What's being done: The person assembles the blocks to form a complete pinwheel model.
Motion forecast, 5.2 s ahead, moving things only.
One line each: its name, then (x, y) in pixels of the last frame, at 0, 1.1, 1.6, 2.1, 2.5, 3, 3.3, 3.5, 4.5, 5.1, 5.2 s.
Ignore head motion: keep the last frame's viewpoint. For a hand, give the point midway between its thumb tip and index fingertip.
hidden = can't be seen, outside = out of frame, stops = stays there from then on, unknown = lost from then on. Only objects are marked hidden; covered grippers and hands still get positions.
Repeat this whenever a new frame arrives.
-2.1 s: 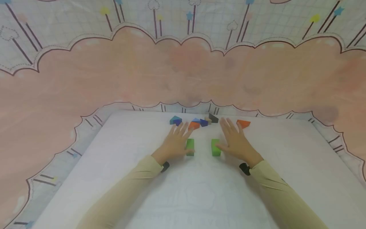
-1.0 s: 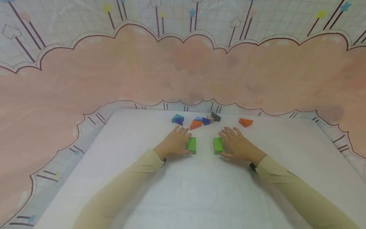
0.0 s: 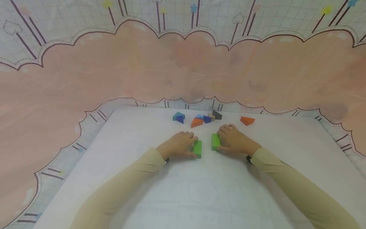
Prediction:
green wooden block: (198, 149) (207, 155) (207, 156) (206, 157) (206, 156) (206, 159) (206, 160) (207, 161) stops
green wooden block: (216, 142) (210, 141) (207, 140) (205, 141) (205, 141) (205, 142) (206, 144) stops
left hand: (193, 148) (200, 154) (198, 155) (197, 157) (197, 157) (197, 158) (198, 160) (198, 161) (198, 163) (201, 158) (202, 158)
right hand: (213, 141) (208, 141) (205, 141) (204, 142) (204, 142) (204, 144) (204, 146) (204, 146) (206, 149) stops

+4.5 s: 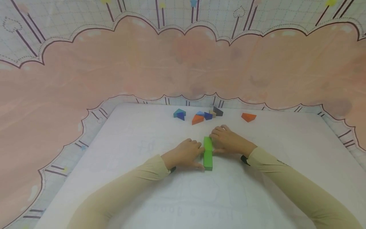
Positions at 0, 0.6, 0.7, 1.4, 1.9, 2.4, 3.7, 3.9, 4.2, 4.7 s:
dark blue triangle block: (208, 116) (208, 116) (208, 116) (208, 116) (208, 116) (207, 116) (208, 120) (208, 122) (209, 125) (210, 126)
right hand: (207, 145) (207, 146) (207, 145) (211, 139) (211, 119) (205, 117) (205, 120) (205, 122) (205, 125) (207, 125)

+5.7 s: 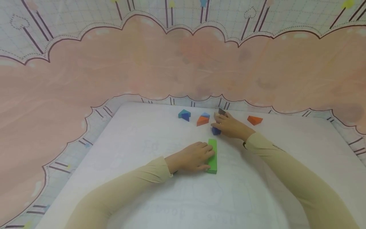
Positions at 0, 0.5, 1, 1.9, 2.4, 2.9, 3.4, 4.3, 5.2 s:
right hand: (212, 128) (210, 133) (208, 135) (208, 136) (208, 135) (208, 136) (208, 136) (222, 128) (255, 121)

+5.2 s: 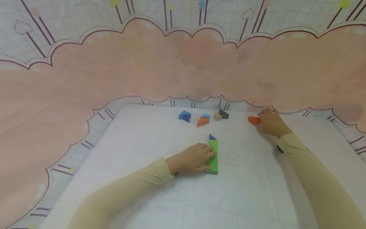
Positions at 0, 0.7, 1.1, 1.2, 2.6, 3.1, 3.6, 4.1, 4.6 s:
orange angular block: (254, 120) (250, 123) (244, 126) (243, 126) (220, 136) stops
right hand: (255, 121) (252, 123) (246, 125) (244, 126) (221, 135) (221, 136) (219, 136) stops

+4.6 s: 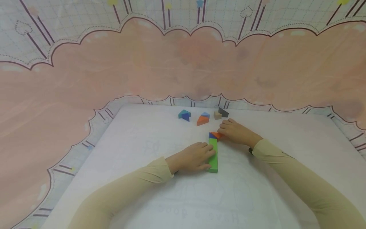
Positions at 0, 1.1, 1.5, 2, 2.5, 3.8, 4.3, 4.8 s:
right hand: (217, 136) (215, 136) (210, 136) (208, 136) (209, 137) (209, 138) (212, 135) (219, 122)

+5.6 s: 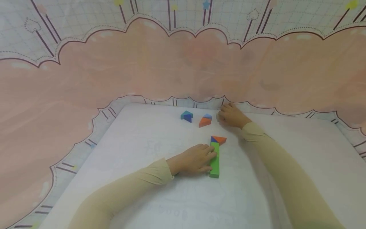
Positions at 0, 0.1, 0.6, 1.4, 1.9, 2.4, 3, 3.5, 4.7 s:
small beige wooden block: (218, 117) (218, 117) (218, 120) (217, 131) (215, 133) stops
right hand: (216, 117) (217, 117) (216, 121) (213, 132) (213, 134) stops

